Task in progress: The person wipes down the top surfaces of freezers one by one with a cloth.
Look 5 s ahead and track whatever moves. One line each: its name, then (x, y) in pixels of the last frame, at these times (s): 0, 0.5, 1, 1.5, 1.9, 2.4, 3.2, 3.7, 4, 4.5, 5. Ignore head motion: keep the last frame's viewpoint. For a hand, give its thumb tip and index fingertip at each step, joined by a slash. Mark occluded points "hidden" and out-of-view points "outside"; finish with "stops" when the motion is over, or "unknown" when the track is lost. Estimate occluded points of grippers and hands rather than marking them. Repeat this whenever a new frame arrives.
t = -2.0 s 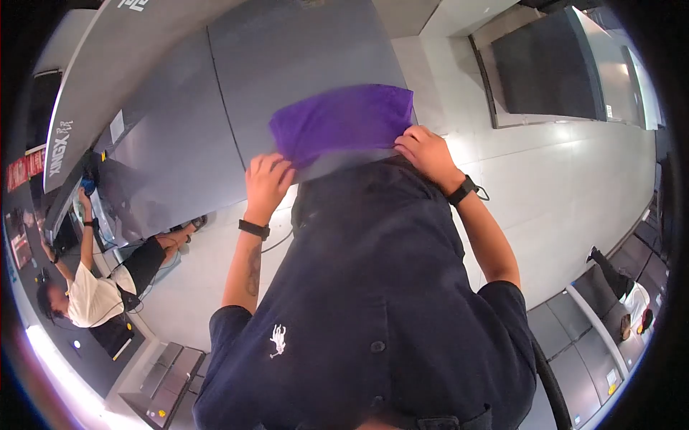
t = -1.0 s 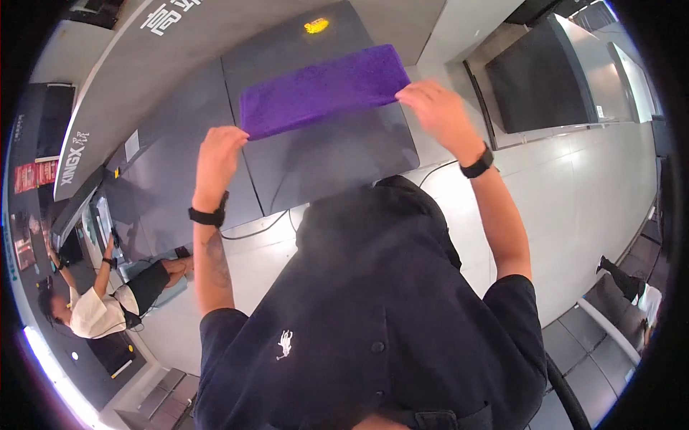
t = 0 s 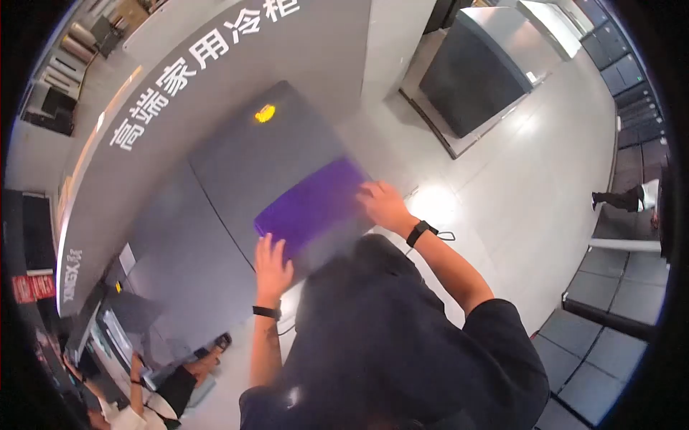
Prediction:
purple cloth: (310, 204) (309, 201) (403, 205) (502, 179) (521, 120) (537, 47) (521, 62) (518, 62) (515, 60) (482, 28) (505, 50)
left hand: (288, 261)/(283, 244) (287, 248)/(288, 240) (370, 194)/(372, 188) (477, 150)/(476, 143) (493, 89)/(492, 89) (508, 26)/(509, 25) (504, 43)/(505, 41) (498, 44)/(498, 42) (497, 41)/(497, 40) (463, 10)/(463, 10) (486, 29)/(486, 28)
right hand: (367, 205)/(358, 197) (360, 202)/(349, 189) (437, 217)/(432, 206) (528, 198)/(529, 190) (546, 146)/(550, 140) (556, 78)/(557, 73) (538, 86)/(539, 83) (537, 82)/(537, 84) (530, 80)/(533, 82) (500, 43)/(501, 45) (520, 70)/(520, 68)

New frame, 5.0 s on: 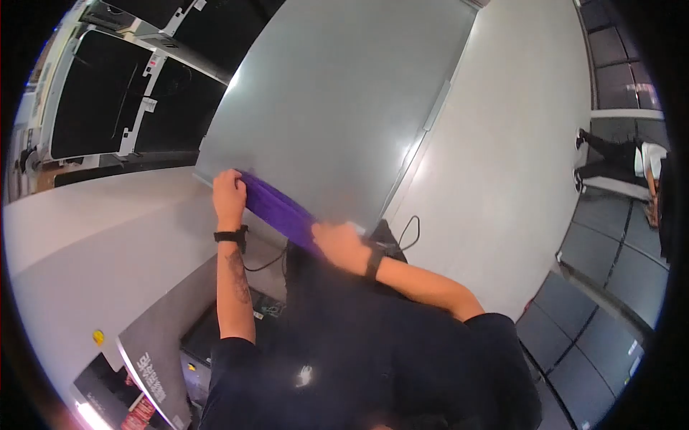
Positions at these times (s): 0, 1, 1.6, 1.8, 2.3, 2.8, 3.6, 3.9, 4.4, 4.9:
purple cloth: (280, 212) (322, 224) (341, 217) (347, 211) (386, 152) (445, 49) (476, 27) (488, 28) (474, 15) (461, 33)
left hand: (237, 177)/(236, 171) (279, 191)/(280, 177) (287, 194)/(276, 181) (293, 190)/(281, 173) (336, 125)/(330, 96) (416, 20)/(414, 3) (443, 3)/outside (460, 15)/(450, 6) (487, 46)/(469, 44) (484, 66)/(475, 62)
right hand: (322, 237)/(321, 230) (356, 256)/(364, 249) (387, 228)/(391, 217) (391, 220)/(394, 211) (434, 168)/(434, 165) (484, 75)/(483, 74) (501, 42)/(504, 43) (509, 34)/(511, 37) outside (443, 21)/(435, 1)

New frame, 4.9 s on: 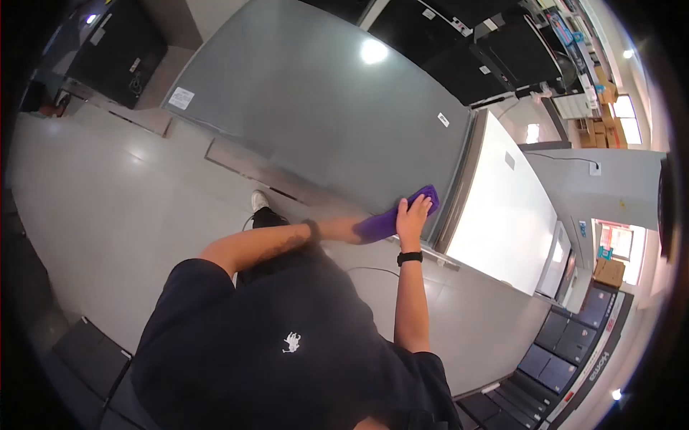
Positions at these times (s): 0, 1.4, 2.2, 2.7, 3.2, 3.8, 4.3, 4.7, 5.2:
purple cloth: (395, 218) (238, 94) (196, 68) (287, 78) (420, 148) (432, 156) (391, 118) (310, 65) (276, 50)
left hand: (361, 241)/(364, 235) (203, 126)/(207, 129) (167, 100)/(165, 104) (261, 114)/(254, 111) (391, 162)/(386, 154) (409, 164)/(403, 159) (355, 123)/(354, 123) (270, 84)/(273, 86) (236, 68)/(240, 72)
right hand: (405, 200)/(427, 195) (251, 83)/(265, 57) (202, 51)/(218, 32) (289, 60)/(308, 45) (427, 133)/(445, 126) (444, 137)/(459, 137) (402, 93)/(421, 93) (320, 41)/(341, 33) (289, 28)/(308, 18)

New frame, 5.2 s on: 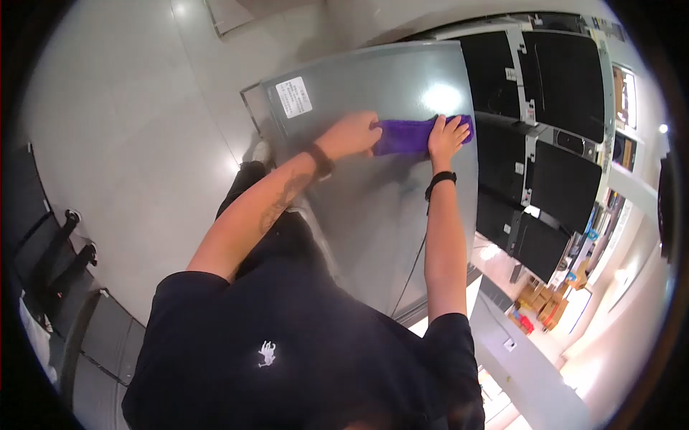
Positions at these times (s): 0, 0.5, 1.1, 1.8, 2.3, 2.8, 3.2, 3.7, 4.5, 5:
purple cloth: (418, 135) (408, 197) (393, 273) (442, 267) (445, 263) (444, 208) (436, 144) (417, 62) (399, 124) (420, 243)
left hand: (379, 131)/(375, 132) (384, 187)/(385, 179) (389, 259)/(390, 254) (425, 269)/(425, 260) (433, 262)/(432, 254) (420, 205)/(416, 193) (401, 140)/(394, 127) (376, 63)/(368, 56) (359, 150)/(353, 136) (384, 264)/(385, 256)
right hand: (442, 116)/(461, 119) (416, 188)/(437, 187) (392, 268)/(406, 273) (457, 259)/(462, 265) (464, 253)/(469, 259) (467, 197)/(475, 204) (460, 128)/(475, 136) (441, 43)/(460, 50) unknown

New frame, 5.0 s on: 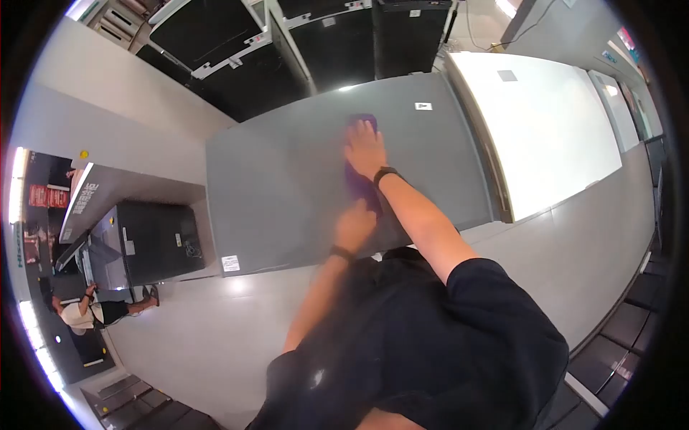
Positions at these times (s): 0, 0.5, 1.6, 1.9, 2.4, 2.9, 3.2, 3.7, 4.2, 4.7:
purple cloth: (361, 168) (451, 178) (453, 212) (450, 198) (443, 175) (433, 177) (430, 176) (417, 177) (405, 181) (388, 176)
gray chest freezer: (344, 172) (344, 172) (344, 172) (344, 172) (346, 170) (349, 171) (349, 172) (337, 176) (325, 176) (305, 179)
left hand: (370, 215)/(364, 212) (441, 221)/(436, 216) (421, 230)/(416, 227) (417, 208)/(413, 205) (414, 191)/(407, 190) (402, 191)/(396, 191) (398, 189)/(392, 189) (381, 188)/(378, 188) (365, 189)/(364, 190) (340, 188)/(341, 189)
right hand: (347, 148)/(353, 127) (448, 157)/(459, 140) (482, 171)/(486, 180) (479, 157)/(483, 169) (472, 134)/(475, 145) (472, 137)/(477, 147) (470, 137)/(476, 148) (459, 136)/(468, 149) (452, 138)/(462, 151) (415, 139)/(440, 143)

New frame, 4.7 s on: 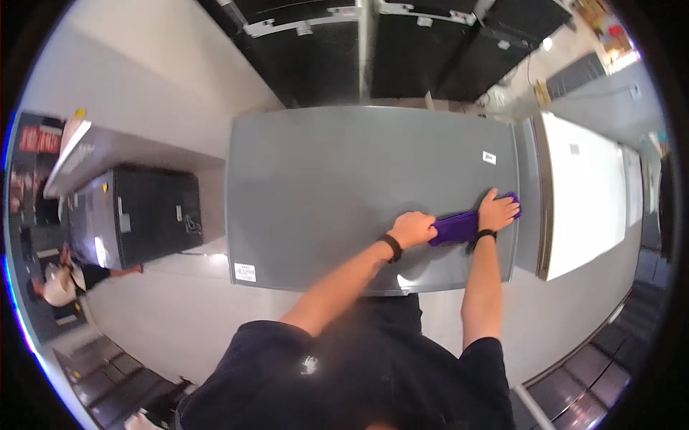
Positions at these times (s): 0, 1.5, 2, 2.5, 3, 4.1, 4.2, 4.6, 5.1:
purple cloth: (469, 224) (333, 306) (287, 311) (245, 286) (258, 271) (343, 263) (340, 267) (310, 280) (267, 283)
left hand: (431, 229)/(426, 227) (308, 341)/(310, 332) (269, 337)/(271, 332) (235, 313)/(239, 310) (244, 308)/(247, 305) (302, 276)/(302, 272) (295, 282)/(296, 278) (266, 280)/(269, 281) (230, 282)/(231, 287)
right hand: (495, 190)/(513, 200) (344, 281)/(356, 272) (296, 291)/(305, 285) (249, 269)/(257, 258) (260, 250)/(271, 229) unknown

